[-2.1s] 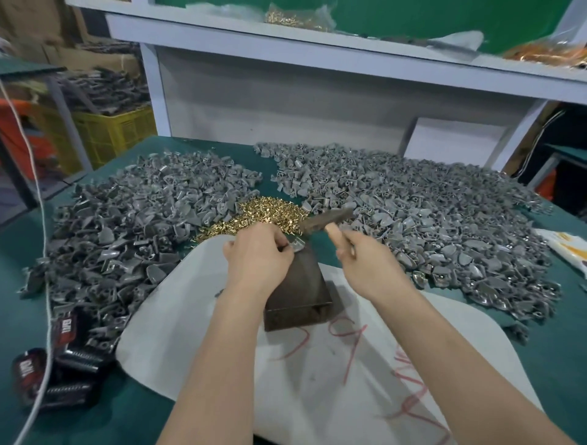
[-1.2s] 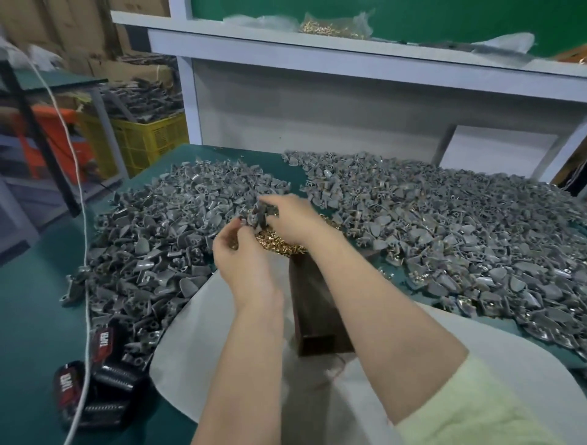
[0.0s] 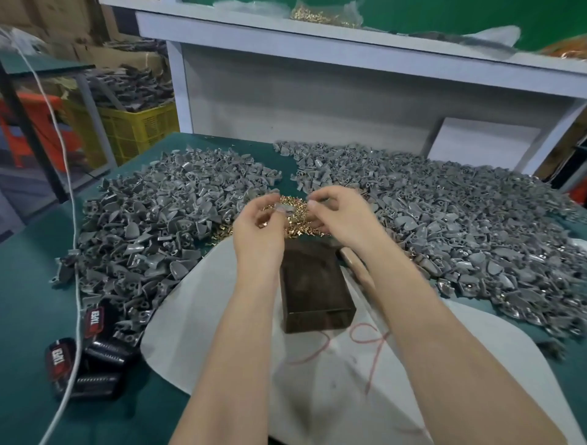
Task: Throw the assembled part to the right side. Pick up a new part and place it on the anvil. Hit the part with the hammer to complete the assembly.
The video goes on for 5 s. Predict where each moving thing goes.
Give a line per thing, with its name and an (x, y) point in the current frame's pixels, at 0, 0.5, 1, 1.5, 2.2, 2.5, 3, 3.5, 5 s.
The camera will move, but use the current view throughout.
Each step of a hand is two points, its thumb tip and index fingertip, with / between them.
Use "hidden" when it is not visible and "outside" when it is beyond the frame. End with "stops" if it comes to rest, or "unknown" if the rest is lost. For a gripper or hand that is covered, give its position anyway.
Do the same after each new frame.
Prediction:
wooden-handled hammer: (360, 273) (360, 273) (360, 273) (360, 273) (360, 273) (360, 273) (360, 273) (360, 273) (375, 242)
small grey plastic part: (284, 209) (271, 193) (295, 211) (322, 248) (315, 245) stops
left hand: (281, 208)/(285, 193) (273, 195)/(269, 189) (302, 213)/(287, 189) (314, 240)/(316, 241) (310, 242)/(308, 244) (312, 241)/(314, 244) (313, 239)/(313, 242) (312, 241)/(314, 247) (309, 243)/(311, 244)
right hand: (307, 204)/(303, 203) (277, 229)/(282, 227) (306, 214)/(304, 210) (336, 228)/(334, 228) (327, 235)/(315, 228) (322, 241)/(315, 238) (318, 239)/(316, 242) (321, 238)/(319, 235) (371, 249)/(355, 216)

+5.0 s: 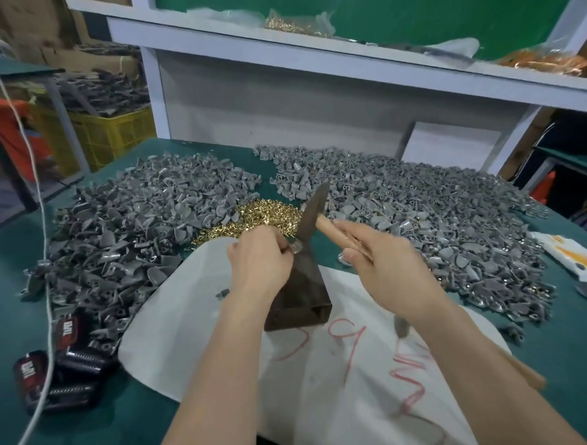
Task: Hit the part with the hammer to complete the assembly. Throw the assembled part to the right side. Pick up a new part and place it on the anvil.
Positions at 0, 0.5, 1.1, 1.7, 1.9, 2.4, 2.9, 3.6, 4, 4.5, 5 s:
wooden-handled hammer: (347, 240) (334, 262) (326, 259) stops
small grey plastic part: hidden hidden hidden (231, 198) (262, 204) (281, 204) (250, 198) (281, 219) (214, 203) (224, 201) (282, 220)
left hand: (288, 244)/(290, 245) (291, 236)/(294, 239) (195, 208)/(184, 190) (211, 208)/(204, 186) (252, 197)/(258, 193) (275, 201)/(277, 196) (242, 199)/(246, 199) (274, 216)/(276, 213) (213, 207)/(211, 203) (222, 206)/(222, 202) (274, 217)/(275, 215)
right hand: (346, 248)/(331, 217) (330, 250)/(338, 253) (210, 212)/(207, 203) (231, 204)/(235, 193) (262, 213)/(263, 203) (279, 211)/(272, 207) (266, 233)/(271, 231) (284, 212)/(281, 218) (265, 233)/(274, 233) (261, 228)/(266, 231) (284, 206)/(284, 208)

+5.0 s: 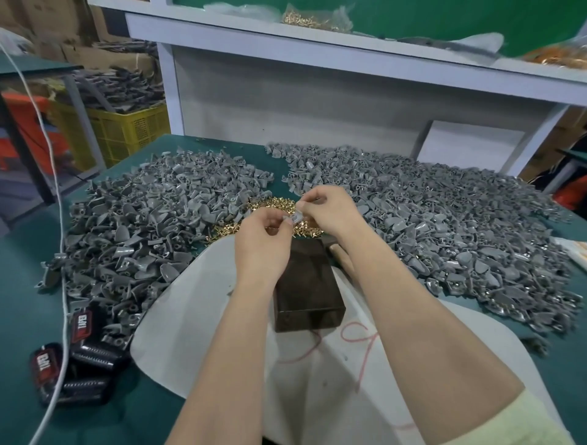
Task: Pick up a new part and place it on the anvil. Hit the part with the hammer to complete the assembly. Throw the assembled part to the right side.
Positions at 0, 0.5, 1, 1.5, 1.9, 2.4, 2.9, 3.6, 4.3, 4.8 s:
wooden-handled hammer: (345, 263) (345, 263) (345, 263) (345, 263) (345, 263) (370, 236) (383, 214) (365, 239) (363, 279) (363, 279)
small grey plastic part: (295, 218) (310, 246) (306, 244) (305, 245) (309, 245) (311, 246) (308, 245) (308, 244) (379, 179) hidden
left hand: (287, 216)/(289, 213) (299, 240)/(306, 240) (300, 239)/(307, 243) (300, 237)/(304, 242) (297, 238)/(303, 241) (300, 242)/(303, 241) (299, 242)/(301, 251) (296, 241)/(302, 244) (284, 204)/(283, 191) (194, 205)/(183, 186)
right hand: (297, 205)/(297, 206) (325, 228)/(323, 227) (308, 238)/(309, 242) (310, 236)/(309, 241) (317, 230)/(308, 228) (360, 246)/(368, 241) (366, 225)/(349, 183) (352, 234)/(348, 222) (356, 173)/(364, 160) unknown

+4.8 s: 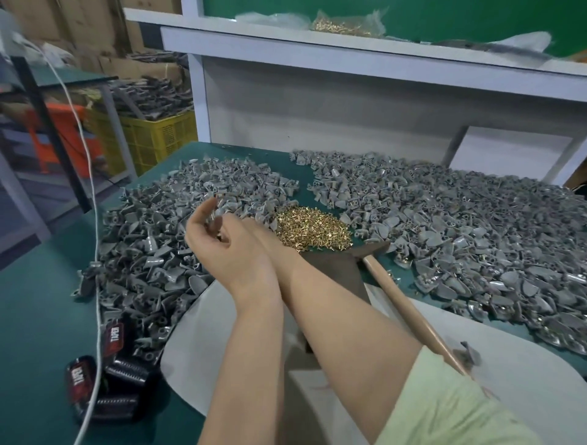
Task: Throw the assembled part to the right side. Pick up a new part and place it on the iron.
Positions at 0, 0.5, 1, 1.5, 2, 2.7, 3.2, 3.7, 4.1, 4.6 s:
small grey plastic part: hidden (261, 209) (336, 224) (291, 215) (303, 216) (316, 222) (335, 260) (338, 258) (336, 258) (331, 257)
left hand: (225, 218)/(216, 200) (253, 211)/(240, 191) (336, 225)/(341, 213) (296, 217)/(287, 198) (299, 215)/(304, 205) (311, 219)/(311, 222) (326, 252)/(329, 251) stops

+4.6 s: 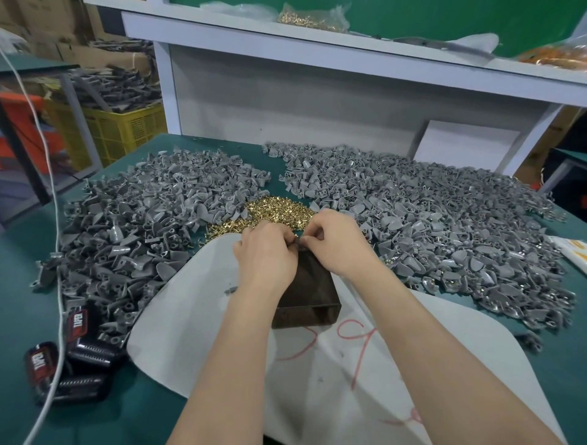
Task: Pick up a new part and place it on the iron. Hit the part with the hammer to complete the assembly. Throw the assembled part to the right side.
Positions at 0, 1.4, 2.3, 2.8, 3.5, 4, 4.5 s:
wooden-handled hammer: hidden (361, 219) (341, 232) (358, 215) (337, 261) stops
small grey plastic part: (298, 241) (305, 244) (300, 246) (303, 243) (300, 222) hidden hidden
small grey plastic part: hidden hidden hidden hidden hidden (236, 213) (283, 200)
left hand: (295, 236)/(297, 238) (296, 240)/(298, 241) (295, 240)/(296, 243) (291, 239)/(296, 243) (298, 222)/(302, 214) (220, 218)/(215, 205) (276, 193)/(280, 194)
right hand: (300, 236)/(301, 244) (353, 220)/(353, 211) (335, 222)/(321, 197) (346, 207)/(342, 197) (302, 212)/(298, 215) (249, 217)/(236, 210) (283, 209)/(283, 188)

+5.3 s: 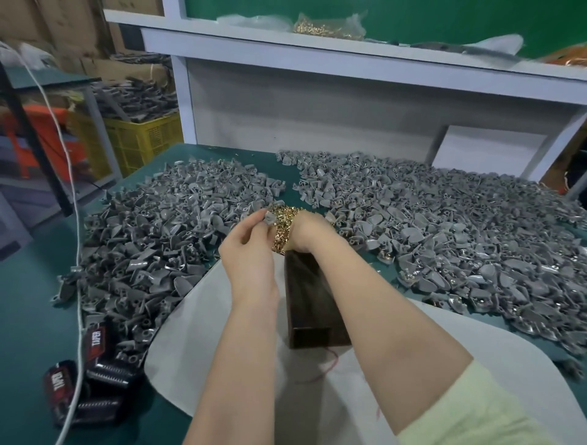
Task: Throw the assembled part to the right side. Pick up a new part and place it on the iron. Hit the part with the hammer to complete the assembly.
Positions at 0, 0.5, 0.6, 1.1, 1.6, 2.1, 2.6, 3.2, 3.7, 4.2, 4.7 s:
wooden-handled hammer: (360, 282) (360, 282) (360, 282) (360, 282) (364, 283) (369, 285) (372, 286) (384, 237) (390, 219) (368, 251) (365, 272)
small grey plastic part: (270, 217) (272, 221) (276, 221) (317, 233) (321, 258) (319, 258) (325, 260) (323, 258) (322, 257) (319, 258) (326, 253)
left hand: (265, 223)/(269, 211) (280, 219)/(282, 210) (282, 220)/(286, 210) (316, 231)/(314, 231) (314, 252)/(318, 252) (313, 252)/(317, 257) (313, 253)/(317, 255) (312, 255)/(316, 258) (311, 257)/(315, 263) (311, 258)/(311, 257) (314, 252)/(320, 250)
right hand: (285, 244)/(288, 237) (279, 243)/(275, 240) (278, 237)/(273, 234) (313, 228)/(308, 221) (323, 254)/(320, 255) (322, 250)/(323, 254) (351, 260)/(355, 256) (371, 240)/(376, 232) (372, 221)/(369, 188) (353, 246)/(343, 226) (350, 262)/(358, 270)

